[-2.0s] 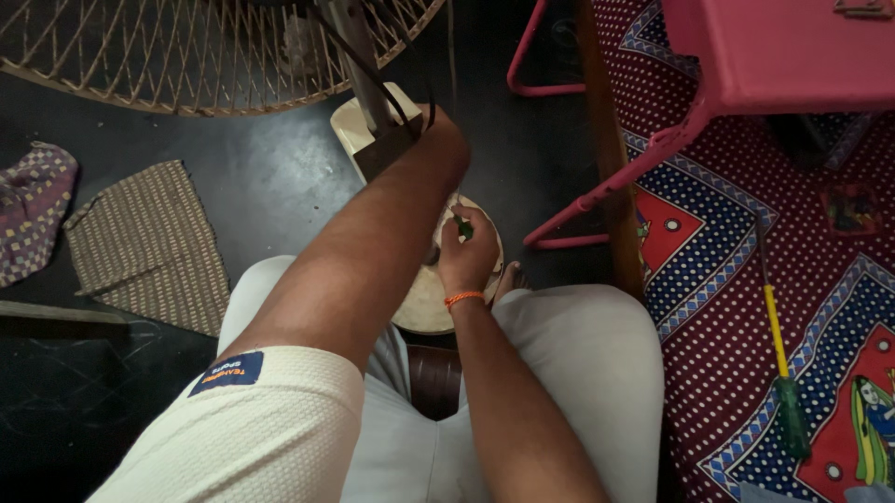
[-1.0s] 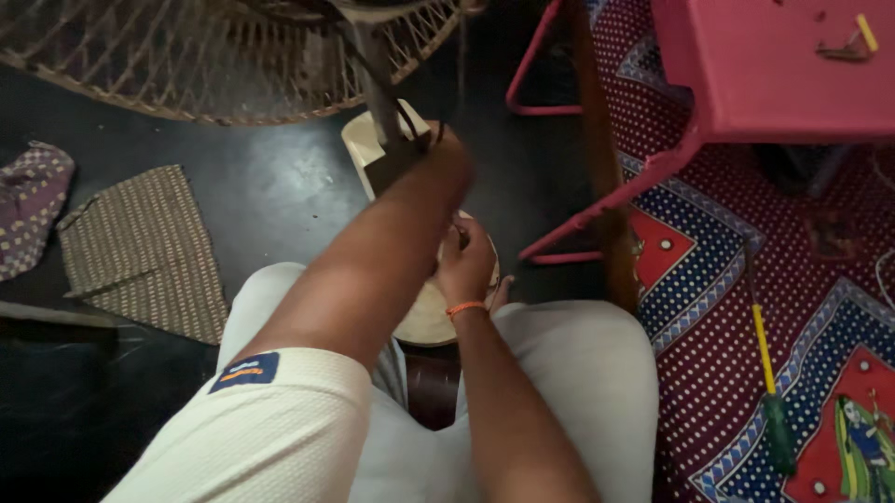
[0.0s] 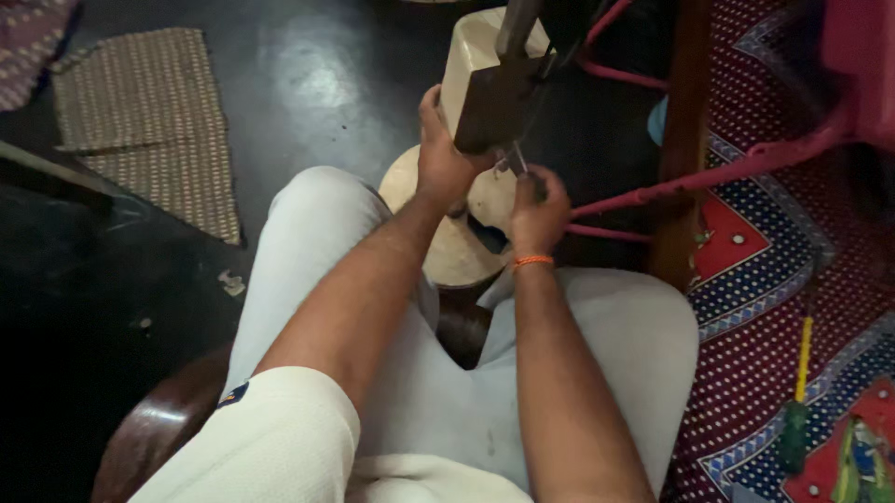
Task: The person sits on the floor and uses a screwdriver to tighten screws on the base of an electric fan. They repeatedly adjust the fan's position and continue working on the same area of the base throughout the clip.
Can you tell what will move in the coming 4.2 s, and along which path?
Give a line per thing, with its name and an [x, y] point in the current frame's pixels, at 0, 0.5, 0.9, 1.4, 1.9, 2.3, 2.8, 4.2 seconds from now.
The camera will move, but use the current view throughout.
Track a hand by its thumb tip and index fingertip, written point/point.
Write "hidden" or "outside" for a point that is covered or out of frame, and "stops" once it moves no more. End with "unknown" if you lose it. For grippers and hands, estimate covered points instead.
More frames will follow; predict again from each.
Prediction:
cream pedestal fan: [503, 49] [503, 55] [507, 75] [500, 82] [502, 84] [503, 87] [505, 93] [506, 94]
small green-handled screwdriver: [530, 177] [530, 183] [531, 194] [531, 194] [533, 202] [533, 203] [528, 196] [534, 202]
left hand: [500, 155]/[439, 85] [493, 145]/[436, 83] [508, 155]/[449, 86] [507, 157]/[472, 102] [508, 158]/[472, 104] [508, 167]/[466, 104] [506, 170]/[467, 111] [507, 168]/[469, 111]
right hand: [525, 179]/[528, 172] [523, 181]/[525, 175] [524, 192]/[529, 183] [530, 191]/[532, 183] [527, 199]/[533, 189] [527, 199]/[533, 188] [527, 200]/[530, 189] [529, 195]/[527, 197]

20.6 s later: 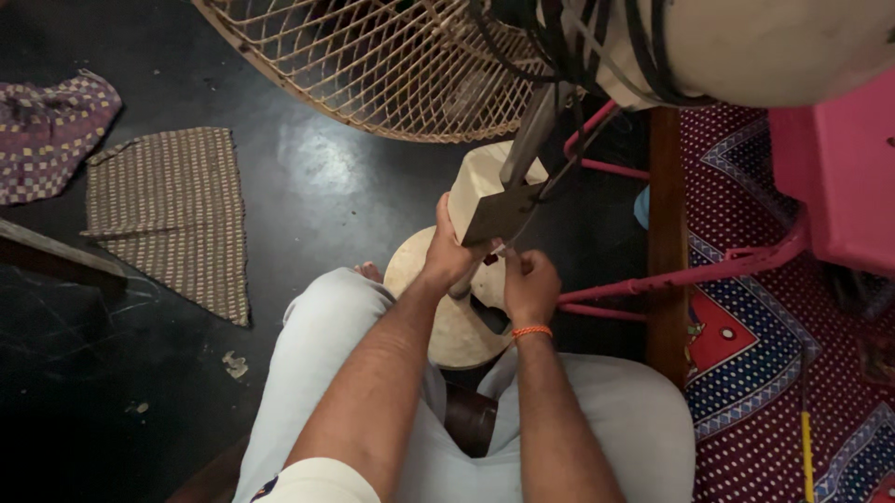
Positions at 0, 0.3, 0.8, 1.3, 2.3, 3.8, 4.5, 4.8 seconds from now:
small green-handled screwdriver: [522, 263] [532, 256] [530, 248] [530, 247] [691, 251] hidden [598, 205] [592, 202]
left hand: [495, 242]/[456, 190] [498, 241]/[459, 191] [501, 239]/[464, 190] [502, 241]/[461, 191] [494, 228]/[442, 153] [522, 214]/[471, 149] [522, 207]/[486, 148] [526, 209]/[484, 147]
right hand: [512, 251]/[517, 266] [516, 247]/[519, 245] [510, 241]/[515, 241] [514, 241]/[516, 240] [675, 245]/[653, 248] outside [560, 200]/[563, 195] [554, 204]/[553, 196]

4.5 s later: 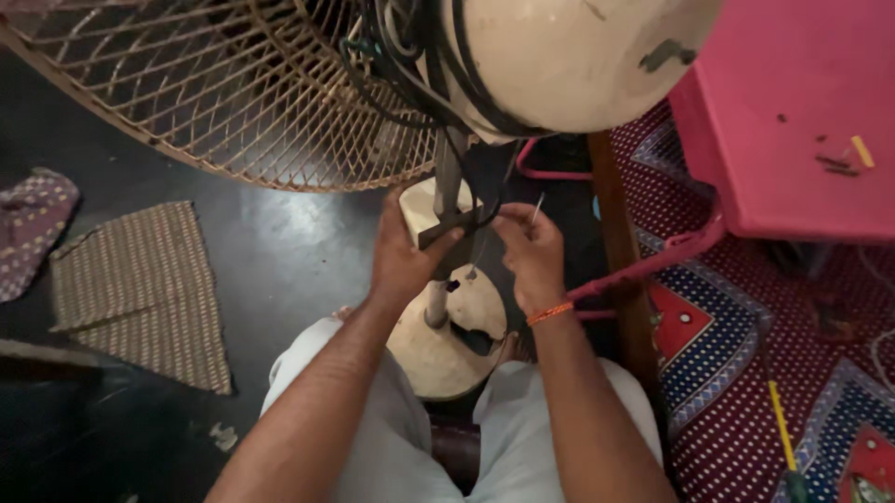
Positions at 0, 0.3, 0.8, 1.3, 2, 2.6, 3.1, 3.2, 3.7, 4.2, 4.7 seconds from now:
small green-handled screwdriver: [534, 217] [529, 214] [525, 218] [523, 219] [520, 221] [518, 218] stops
left hand: [459, 231]/[414, 182] [463, 232]/[413, 181] [462, 233]/[417, 180] [460, 233]/[415, 179] [461, 234]/[415, 182] [461, 234]/[414, 180] [460, 234]/[418, 180] [461, 234]/[417, 180] [466, 247]/[420, 210] [493, 234]/[469, 204] [486, 227]/[469, 217]
right hand: [498, 218]/[501, 212] [493, 222]/[492, 215] [489, 223]/[487, 216] [489, 224]/[491, 217] [490, 225]/[490, 216] [493, 225]/[493, 215] [488, 219]/[486, 219] [491, 219]/[491, 224] stops

